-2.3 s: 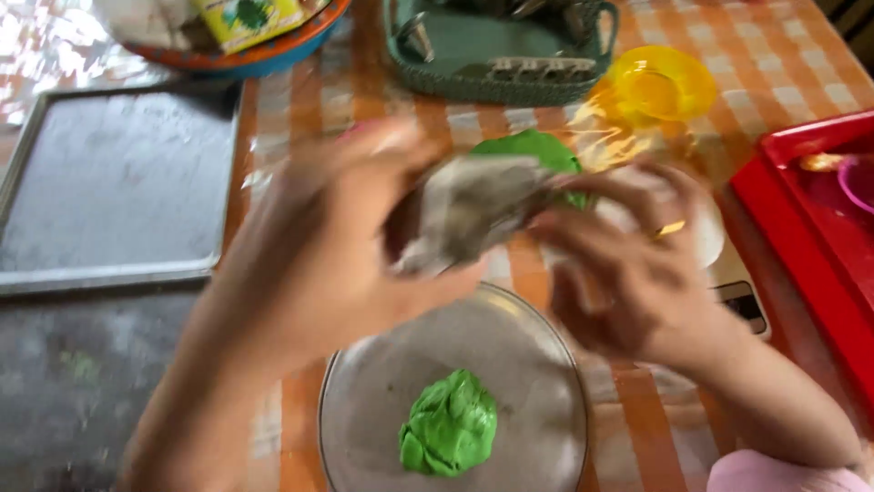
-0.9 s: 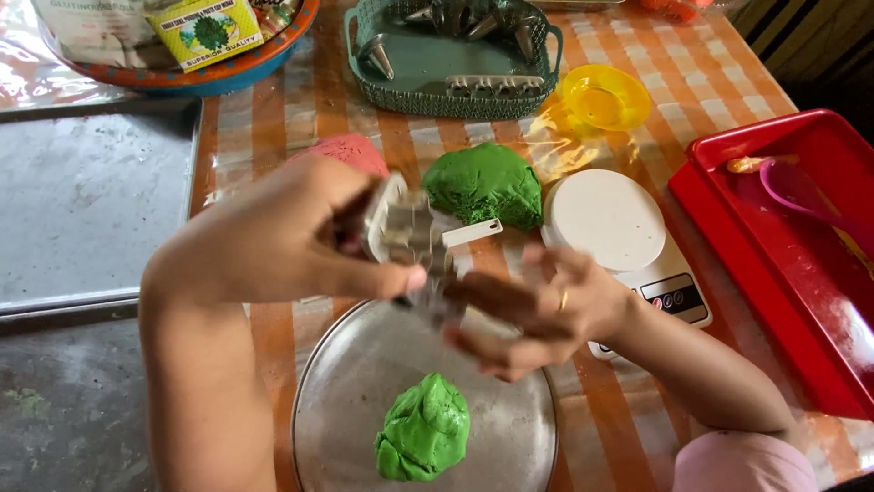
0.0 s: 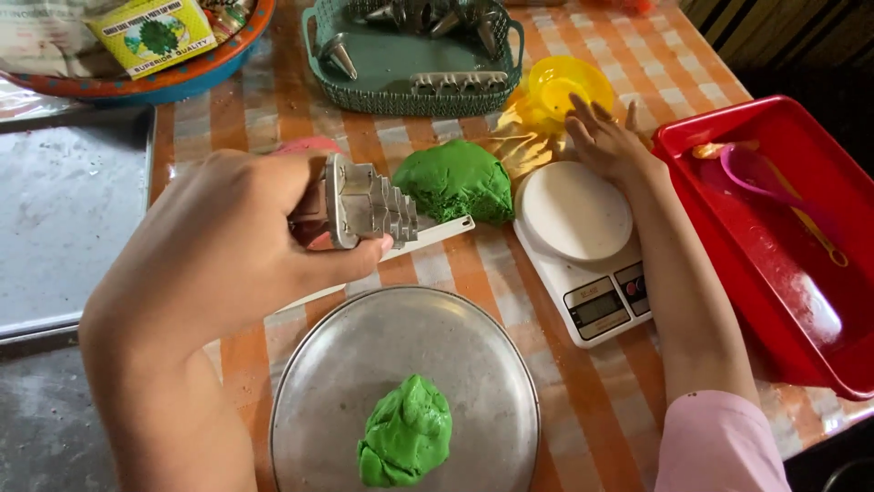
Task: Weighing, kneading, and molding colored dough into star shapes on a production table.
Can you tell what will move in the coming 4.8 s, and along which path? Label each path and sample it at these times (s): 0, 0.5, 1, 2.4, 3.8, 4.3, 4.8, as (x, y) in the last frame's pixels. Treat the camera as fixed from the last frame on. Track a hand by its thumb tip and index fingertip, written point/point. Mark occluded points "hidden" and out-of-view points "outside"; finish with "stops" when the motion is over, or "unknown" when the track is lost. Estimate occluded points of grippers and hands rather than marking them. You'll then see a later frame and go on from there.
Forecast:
metal multi-star dough cutter with black handle: (361, 205) (356, 210) (363, 178) (395, 344) (427, 144) (391, 123) (386, 138)
left hand: (382, 255)/(272, 252) (380, 261)/(278, 263) (388, 232)/(287, 218) (406, 335)/(351, 316) (438, 209)/(402, 150) (429, 205)/(324, 163) (408, 185)/(352, 164)
right hand: (569, 113)/(568, 89) (579, 105)/(579, 79) (616, 66)/(595, 44) (432, 330)/(431, 361) (573, 151)/(575, 96) (573, 124)/(572, 80) (622, 69)/(597, 37)

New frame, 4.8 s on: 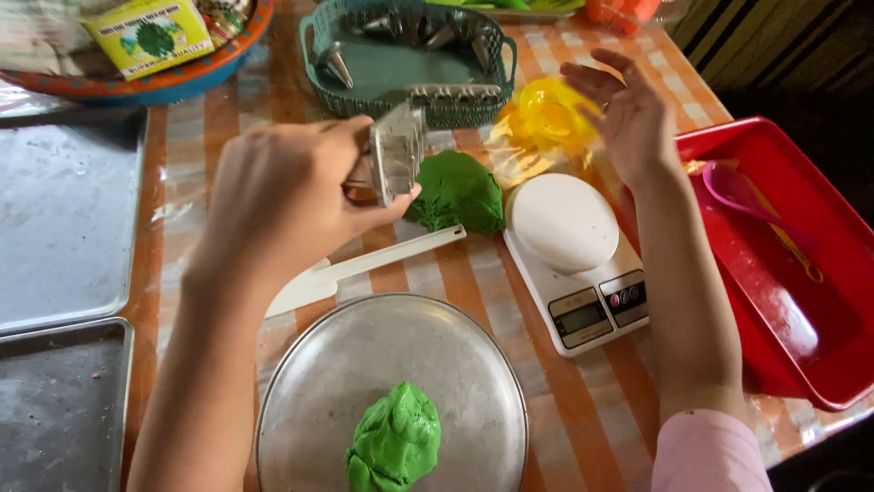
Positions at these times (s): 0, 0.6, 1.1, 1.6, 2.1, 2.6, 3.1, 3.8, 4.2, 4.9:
metal multi-star dough cutter with black handle: (393, 150) (450, 195) (464, 155) (453, 273) (434, 345) (464, 188) (481, 173) (462, 307) (475, 211) (477, 207)
left hand: (413, 196)/(360, 174) (444, 234)/(428, 180) (419, 157)/(426, 182) (478, 315)/(417, 284) (453, 342)/(385, 314) (456, 220)/(431, 184) (487, 218)/(454, 170) (460, 345)/(444, 319) (469, 265)/(456, 186) (449, 282)/(429, 233)
right hand: (615, 91)/(592, 60) (523, 255)/(494, 213) (587, 262)/(556, 153) (509, 331)/(498, 295) (489, 338)/(487, 322) (587, 267)/(554, 187) (620, 360)/(576, 237) (528, 356)/(520, 294) (597, 264)/(571, 178) (508, 320)/(541, 271)

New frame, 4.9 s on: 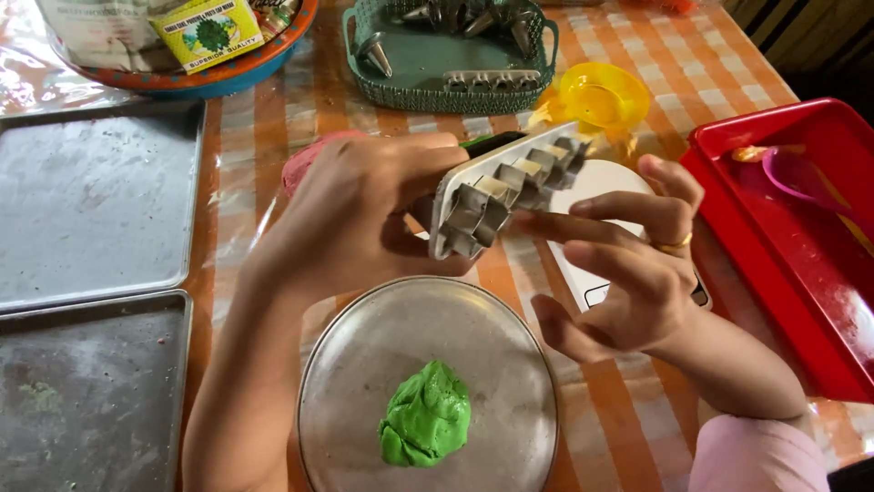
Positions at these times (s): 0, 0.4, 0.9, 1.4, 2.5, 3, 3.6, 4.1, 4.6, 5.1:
metal multi-star dough cutter with black handle: (508, 187) (491, 183) (423, 126) (416, 143) (484, 96) (478, 279) (457, 215) (491, 183) (425, 163) (465, 221)
left hand: (478, 262)/(459, 212) (464, 260)/(461, 194) (427, 206)/(387, 134) (409, 184)/(376, 175) (439, 134)/(438, 160) (477, 301)/(450, 286) (460, 266)/(449, 245) (472, 200)/(478, 166) (431, 213)/(400, 201) (451, 242)/(463, 209)
right hand: (537, 302)/(572, 251) (539, 262)/(561, 243) (623, 84)/(609, 53) (624, 71)/(616, 11) (630, 260)/(588, 124) (529, 323)/(506, 274) (536, 326)/(525, 250) (571, 222)/(558, 144) (631, 153)/(592, 68) (562, 146)/(545, 129)

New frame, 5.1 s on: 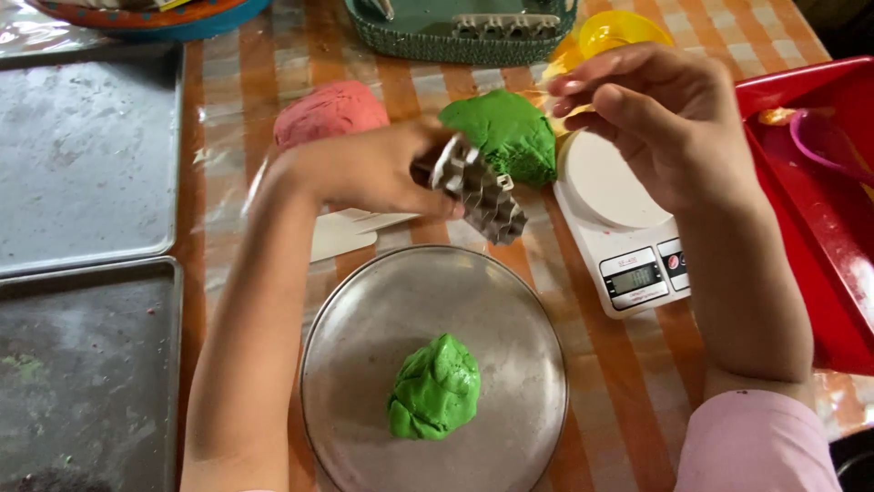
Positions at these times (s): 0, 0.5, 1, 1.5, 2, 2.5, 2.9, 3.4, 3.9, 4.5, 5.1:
metal multi-star dough cutter with black handle: (475, 189) (410, 78) (458, 129) (445, 145) (420, 161) (495, 112) (473, 120) (430, 117) (400, 102) (427, 121) (451, 161)
left hand: (460, 213)/(473, 175) (393, 130)/(363, 107) (429, 186)/(413, 144) (430, 209)/(392, 159) (438, 206)/(346, 185) (512, 155)/(473, 116) (478, 187)/(454, 100) (426, 185)/(402, 137) (400, 170)/(360, 143) (411, 200)/(393, 157) (440, 236)/(394, 193)
right hand: (595, 102)/(575, 81) (539, 153)/(561, 138) (491, 166)/(500, 136) (490, 183)/(499, 145) (477, 203)/(461, 191) (601, 174)/(531, 108) (508, 213)/(495, 139) (532, 222)/(539, 207) (493, 212)/(510, 158) (521, 196)/(552, 161) (502, 209)/(561, 141)

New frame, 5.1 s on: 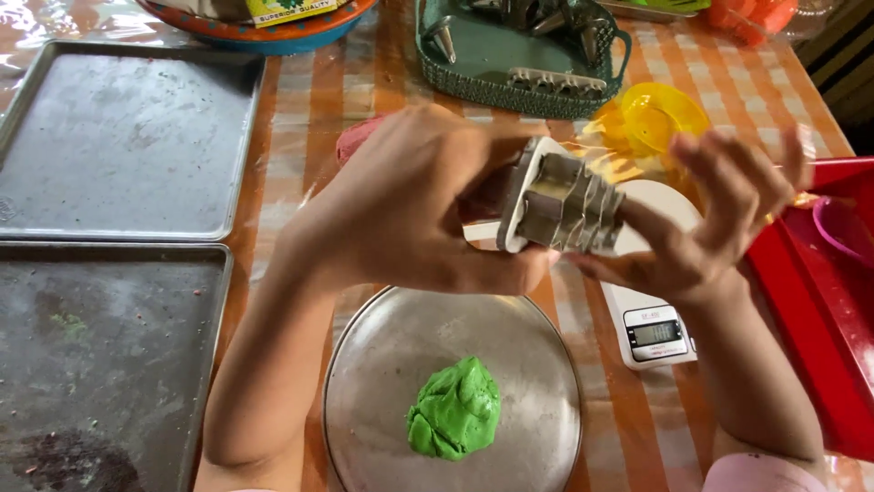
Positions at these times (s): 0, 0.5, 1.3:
metal multi-star dough cutter with black handle: (560, 201) (586, 190) (509, 185)
left hand: (542, 261)/(503, 219) (581, 211)/(559, 172) (509, 200)/(488, 203)
right hand: (558, 246)/(626, 195) (567, 234)/(599, 168) (566, 314)/(580, 267)

